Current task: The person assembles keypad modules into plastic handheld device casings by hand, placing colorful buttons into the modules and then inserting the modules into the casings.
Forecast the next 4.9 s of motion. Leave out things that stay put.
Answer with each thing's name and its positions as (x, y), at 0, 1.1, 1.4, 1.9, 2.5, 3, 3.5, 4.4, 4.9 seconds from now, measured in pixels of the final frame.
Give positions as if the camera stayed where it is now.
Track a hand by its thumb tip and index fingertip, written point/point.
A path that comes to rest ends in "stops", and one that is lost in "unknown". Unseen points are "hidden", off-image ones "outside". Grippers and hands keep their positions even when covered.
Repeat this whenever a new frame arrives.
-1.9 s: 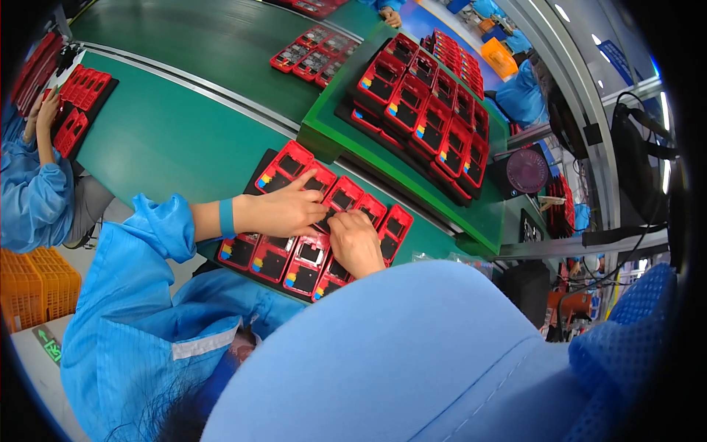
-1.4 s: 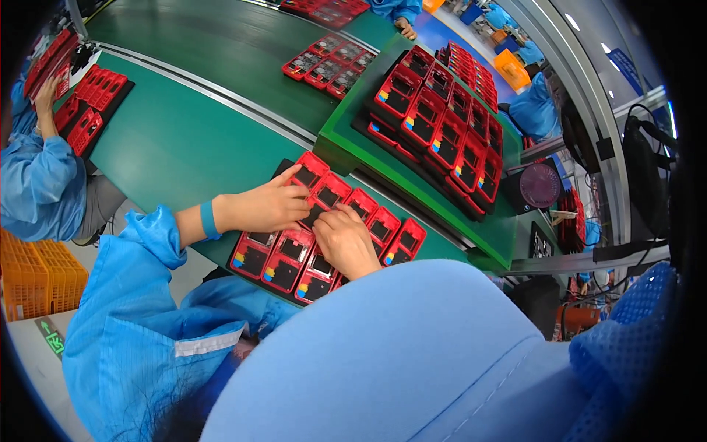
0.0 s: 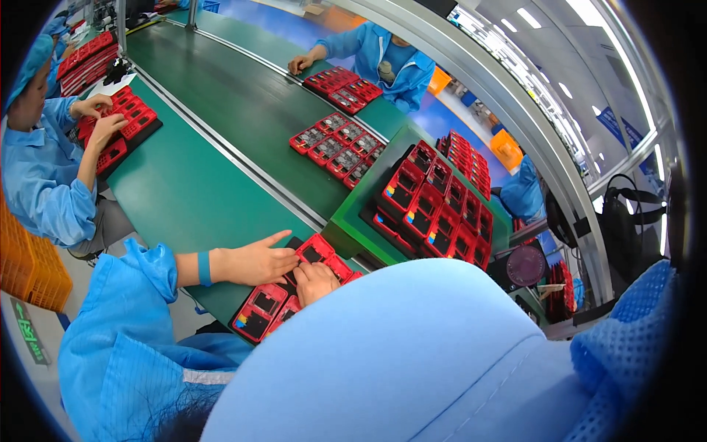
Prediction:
left hand: (282, 282)/(294, 265) (244, 344)/(260, 326) (244, 335)/(260, 327) (244, 337)/(262, 327) (247, 339)/(261, 325) (241, 334)/(252, 323) (241, 338)/(257, 329) (250, 339)/(262, 330) (249, 338)/(261, 329)
right hand: (299, 280)/(297, 269) (278, 345)/(275, 334) (277, 345)/(275, 331) (278, 343)/(279, 327) (272, 344)/(268, 331) (264, 341)/(263, 328) (278, 349)/(278, 336) (272, 340)/(272, 331) (272, 325)/(277, 322)

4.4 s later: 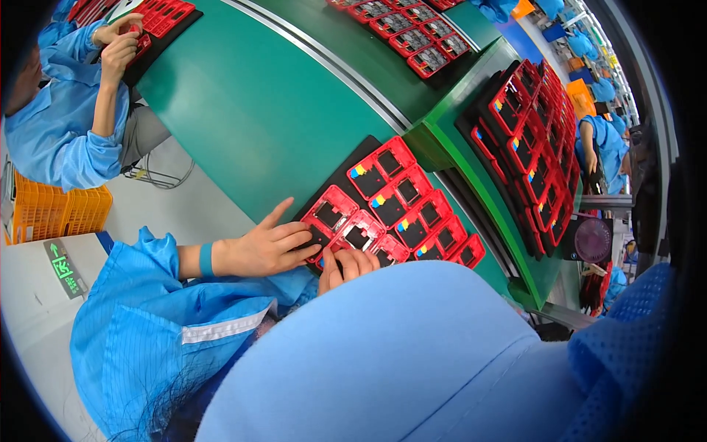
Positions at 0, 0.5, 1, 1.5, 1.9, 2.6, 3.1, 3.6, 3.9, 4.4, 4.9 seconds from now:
red device casing: (326, 220) (326, 220) (326, 220) (326, 220) (327, 213) (327, 193) (342, 222) (340, 224) (342, 219) stops
left hand: (300, 257)/(316, 247) (299, 255)/(315, 246) (299, 258)/(314, 248) (302, 256)/(315, 248) (305, 247)/(316, 238) (286, 186)/(310, 179) (310, 221)/(330, 210) (314, 231)/(327, 216) (312, 223)/(323, 209) (307, 217)/(320, 208) (309, 218)/(330, 214)
right hand: (326, 260)/(327, 250) (329, 242)/(335, 238) (335, 244)/(337, 237) (336, 238)/(338, 237) (348, 243)/(351, 232) (338, 226)/(367, 205) (366, 219)/(370, 201) (361, 220)/(368, 204) (362, 218)/(366, 203) (365, 215)/(369, 202) (371, 215)/(371, 202)

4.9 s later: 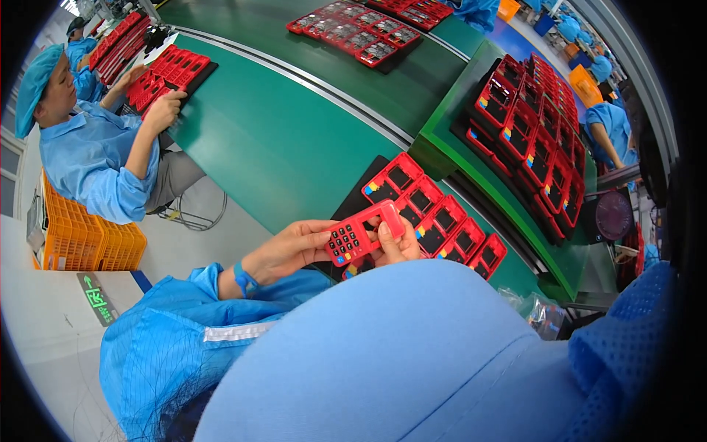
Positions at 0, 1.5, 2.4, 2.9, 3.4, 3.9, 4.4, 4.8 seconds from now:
red device casing: (363, 232) (342, 234) stops
red device casing: hidden (460, 302) (460, 302) (460, 302) (460, 302) (460, 302) (455, 310) (470, 328)
left hand: (329, 231)/(350, 229) (337, 283)/(350, 261) (350, 293)/(371, 278) (353, 296)/(370, 275) (359, 298)/(377, 277) (370, 312)/(389, 293) (364, 315)/(387, 300) (381, 287)/(397, 273)
right hand: (386, 224)/(385, 214) (352, 282)/(364, 271) (383, 300)/(391, 288) (373, 297)/(388, 285) (399, 309)/(409, 301) (423, 320)/(440, 310) (416, 330)/(428, 318) (453, 355)/(457, 342)

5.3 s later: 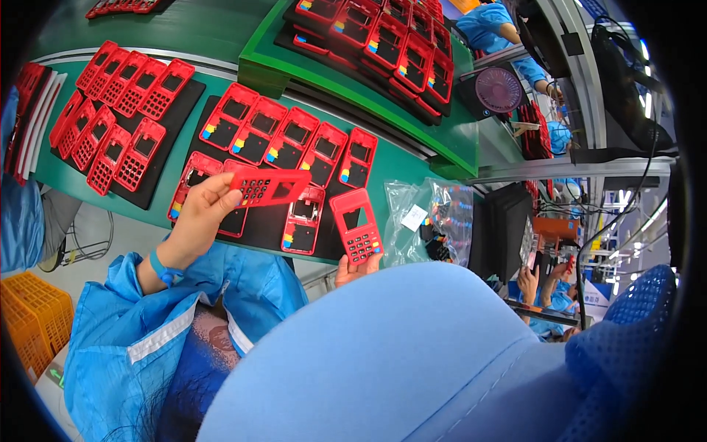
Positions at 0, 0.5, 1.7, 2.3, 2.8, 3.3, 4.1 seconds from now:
black foam tray of red casings: (263, 168) (263, 168) (263, 168) (263, 168) (263, 168) (264, 163) (315, 137)
red device casing: (268, 188) (269, 208) (267, 205) (267, 205) (267, 205) (267, 205) (323, 199)
red device casing: (357, 227) (356, 223) (336, 220) (336, 220) hidden hidden hidden
left hand: (237, 196)/(246, 179) (261, 255)/(274, 234) (222, 223)/(227, 187) (224, 233)/(222, 180) (249, 171)/(242, 126) (224, 154)/(209, 118) (215, 84)/(255, 26)
right hand: (381, 257)/(371, 242) (382, 258)/(370, 242) (285, 245)/(290, 226) (287, 203)/(312, 170) (302, 171)/(321, 148) (358, 151)/(380, 131) (447, 166)/(446, 150)

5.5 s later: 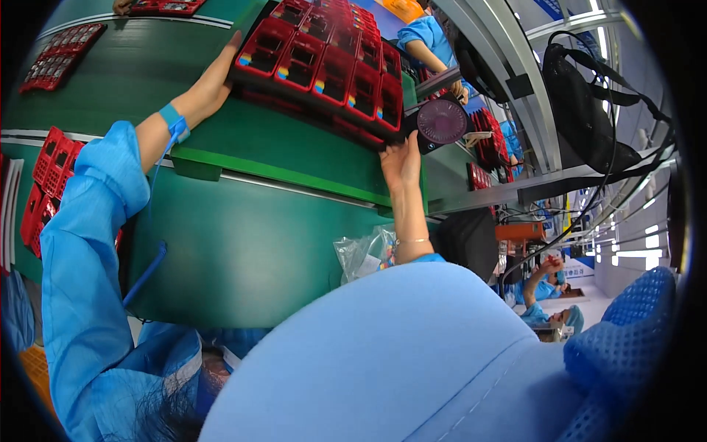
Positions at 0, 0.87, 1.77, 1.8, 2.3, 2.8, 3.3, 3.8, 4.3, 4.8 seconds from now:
black foam tray of red casings: (61, 193) (61, 193) (61, 193) (61, 193) (61, 193) (86, 214) (228, 260) stops
stack of black keypads: hidden (395, 288) (320, 281) (309, 283) (110, 293) (52, 293) (166, 290) (213, 301) stops
left hand: (233, 36)/(249, 39) (291, 223)/(314, 213) (301, 289)/(310, 247) (298, 295)/(309, 255) (98, 292)/(109, 272) (44, 299)/(46, 279) (153, 285)/(161, 260) (208, 296)/(214, 280) (209, 295)/(214, 279) (208, 293)/(211, 270)
right hand: (417, 132)/(396, 123) (389, 287)/(410, 294) (329, 294)/(350, 268) (321, 294)/(341, 266) (183, 247)/(185, 232) (140, 222)/(146, 217) (311, 274)/(318, 261) (398, 294)/(403, 292) (409, 297)/(408, 301) (391, 287)/(393, 287)

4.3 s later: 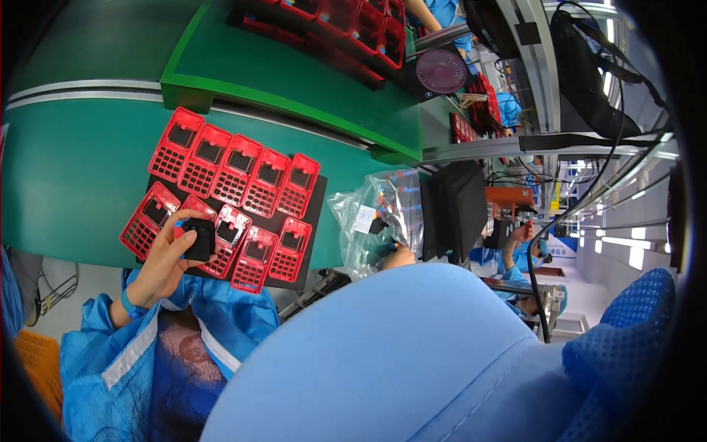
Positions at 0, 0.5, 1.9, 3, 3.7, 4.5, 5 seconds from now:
stack of black keypads: (197, 239) (195, 234) (127, 237) (126, 234) (130, 241) (140, 246) (144, 251)
black keypad with colored buttons: hidden hidden hidden hidden hidden (192, 237) (193, 254)
left hand: (192, 232)/(199, 215) (192, 230)/(196, 205) (123, 243)/(120, 221) (124, 240)/(121, 218) (114, 241)/(125, 220) (132, 249)/(137, 230) (135, 252)/(139, 234)
right hand: (401, 249)/(400, 254) (385, 234)/(386, 235) (170, 238)/(171, 230) (172, 262)/(166, 244) (164, 243)/(156, 227) (205, 256)/(199, 244) (197, 278)/(191, 259)

